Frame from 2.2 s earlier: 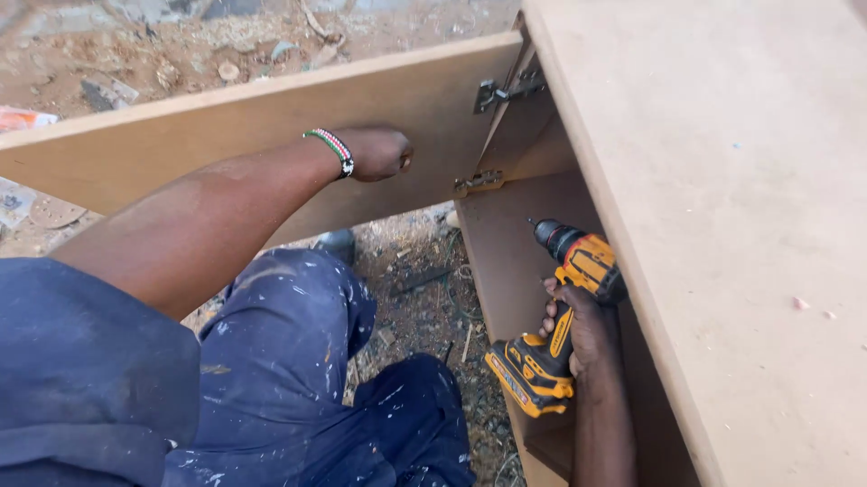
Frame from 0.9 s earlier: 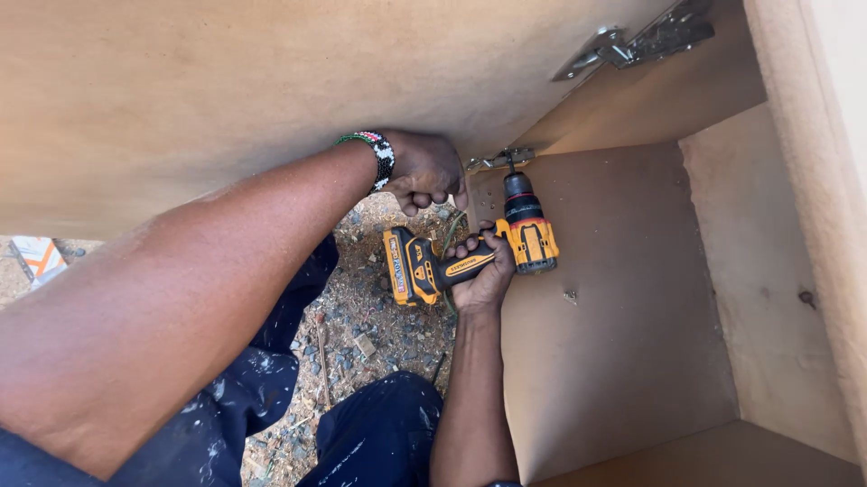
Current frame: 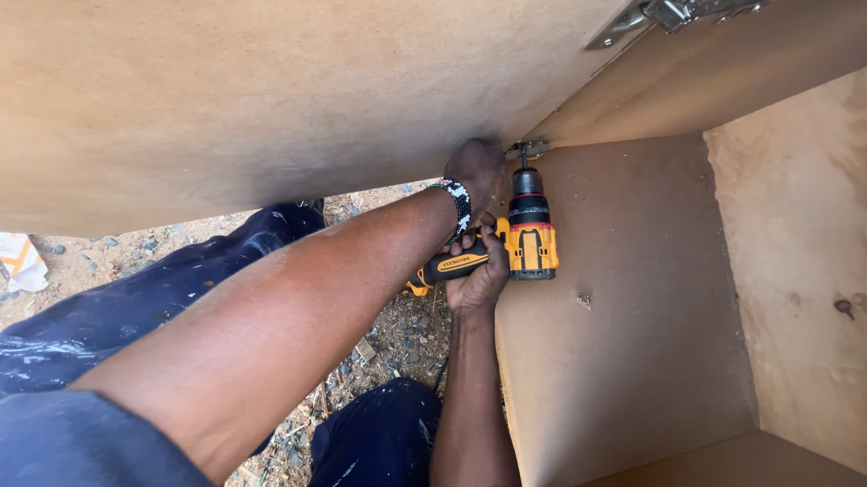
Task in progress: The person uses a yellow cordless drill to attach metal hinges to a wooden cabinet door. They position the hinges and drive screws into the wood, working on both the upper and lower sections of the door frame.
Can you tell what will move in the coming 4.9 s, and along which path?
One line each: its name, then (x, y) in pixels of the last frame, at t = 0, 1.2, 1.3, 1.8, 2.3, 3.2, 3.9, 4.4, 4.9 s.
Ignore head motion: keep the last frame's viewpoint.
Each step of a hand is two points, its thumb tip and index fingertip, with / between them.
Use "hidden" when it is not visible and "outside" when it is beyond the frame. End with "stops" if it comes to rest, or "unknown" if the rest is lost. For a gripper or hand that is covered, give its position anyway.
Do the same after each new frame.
yellow and black cordless drill: (515, 243) (528, 257) (530, 261) (532, 284) (568, 324) (547, 280) (531, 229) (526, 231) (525, 233)
left hand: (492, 193)/(492, 197) (521, 189)/(513, 187) (525, 189)/(515, 185) (498, 198)/(485, 193) (511, 235)/(509, 229) (478, 170)/(485, 181) (475, 167)/(480, 171) (475, 157)/(489, 169) (476, 156)/(497, 168)
right hand: (487, 230)/(485, 233) (485, 253)/(477, 270) (485, 254)/(478, 273) (500, 278)/(501, 270) (541, 316)/(540, 303) (517, 274)/(512, 267) (497, 227)/(495, 227) (497, 226)/(494, 232) (496, 227)/(490, 235)

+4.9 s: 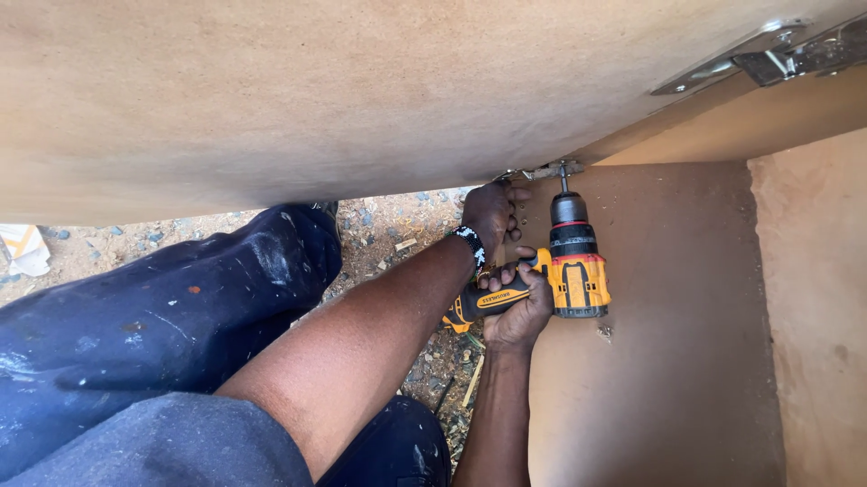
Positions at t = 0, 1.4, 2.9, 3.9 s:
yellow and black cordless drill: (558, 277) (562, 274) (536, 306) (555, 271)
left hand: (507, 183)/(529, 197) (568, 189)/(554, 203) (516, 194)/(493, 206) (523, 214)/(527, 226)
right hand: (526, 267)/(519, 276) (525, 265)/(524, 266) (509, 300)/(503, 282) (536, 257)/(528, 245)

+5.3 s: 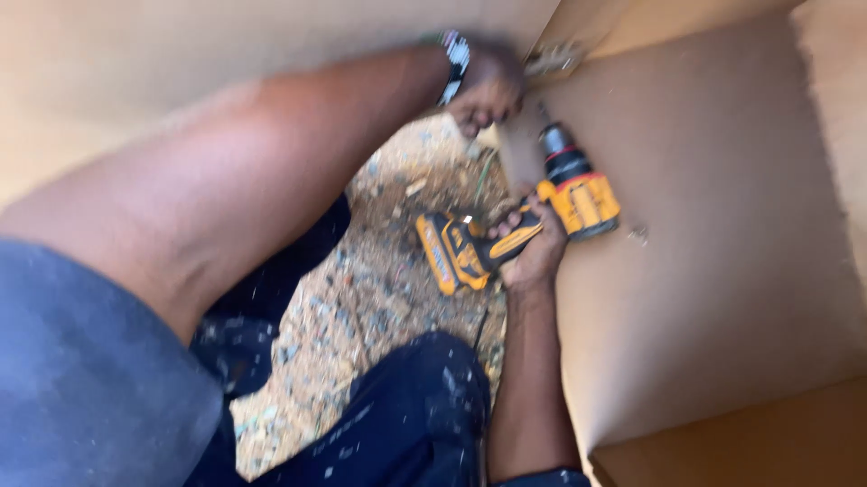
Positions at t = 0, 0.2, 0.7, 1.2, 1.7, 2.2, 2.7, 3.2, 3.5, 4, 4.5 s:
yellow and black cordless drill: (553, 214) (564, 227) (551, 231) (554, 212) (539, 193) (547, 193) (553, 186) (547, 190) (552, 185) (571, 205) (615, 186)
left hand: (500, 134)/(505, 144) (497, 187)/(488, 186) (482, 134)/(486, 135) (500, 110)/(492, 123) (514, 104)/(512, 108) (510, 99)/(505, 112) (513, 99)/(506, 107) (514, 98)/(502, 112) (510, 97)/(501, 113) (507, 121)/(497, 127) (492, 135)/(464, 136)
right hand: (530, 207)/(516, 197) (539, 217)/(524, 206) (529, 215)/(516, 202) (532, 199)/(518, 182) (525, 178)/(512, 163) (532, 175)/(517, 160) (535, 171)/(521, 157) (530, 174)/(516, 158) (534, 170)/(521, 156) (552, 184)/(538, 184) (590, 169)/(631, 163)

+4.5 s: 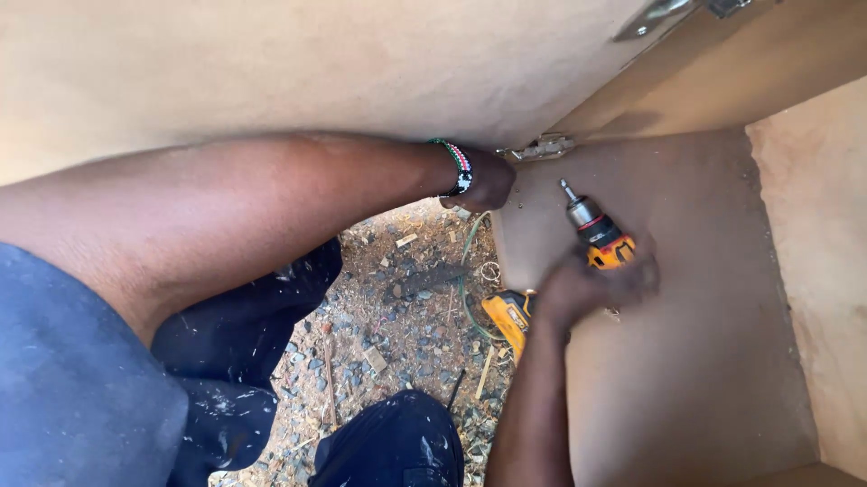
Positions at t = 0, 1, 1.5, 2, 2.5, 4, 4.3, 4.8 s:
yellow and black cordless drill: (597, 252) (600, 266) (600, 266) (596, 266) (570, 287) (535, 250) (535, 251) (523, 249)
left hand: (487, 190)/(462, 188) (468, 184)/(471, 174) (454, 200)/(459, 180) (482, 196)/(504, 181) (499, 173)/(509, 164) (480, 193)/(475, 202) (481, 193)/(474, 203) (494, 187)/(490, 206)
right hand: (576, 234)/(613, 233) (515, 163)/(520, 163) (491, 178)/(502, 160) (570, 276)/(597, 279) (550, 289)/(543, 283) (520, 258)/(509, 260) (510, 255)/(502, 258) (509, 233)/(493, 240)

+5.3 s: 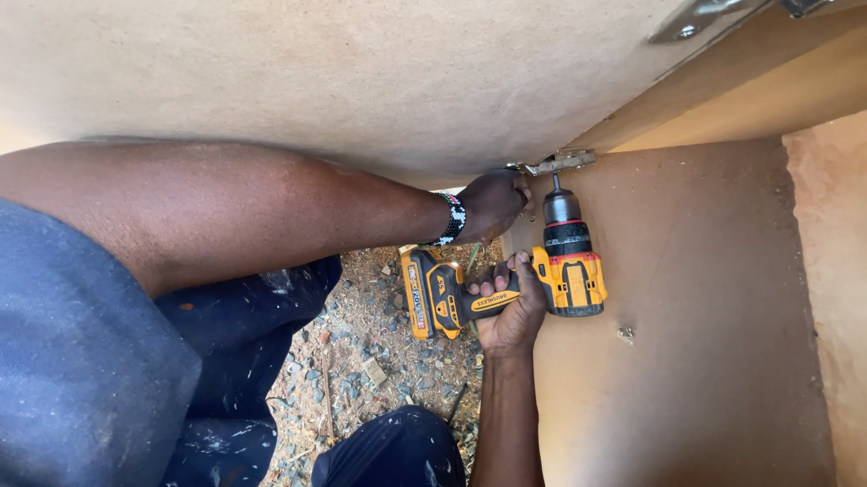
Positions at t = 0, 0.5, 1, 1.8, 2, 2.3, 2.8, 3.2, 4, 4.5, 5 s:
yellow and black cordless drill: (547, 279) (546, 280) (548, 283) (564, 303) (565, 305) (561, 295) (567, 300) (559, 292) stops
left hand: (530, 194)/(536, 196) (533, 195)/(543, 197) (532, 200)/(545, 197) (501, 217)/(496, 219) stops
right hand: (524, 257)/(513, 265) (531, 258)/(516, 264) (538, 260)/(520, 251) (544, 287)/(527, 268) (545, 288)/(529, 270) (542, 279)/(526, 262) (545, 283)/(530, 267) (536, 274)/(521, 258) (526, 270)/(516, 260) stops

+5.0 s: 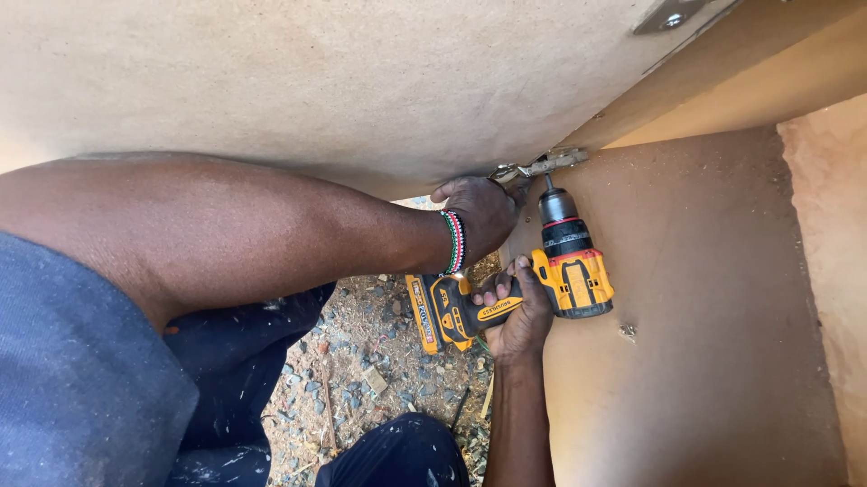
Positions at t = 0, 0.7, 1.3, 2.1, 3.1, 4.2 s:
right hand: (523, 262)/(514, 272) (536, 266)/(515, 257) (543, 264)/(516, 243) (531, 273)/(518, 262) (528, 269)/(514, 258) (529, 270)/(511, 256)

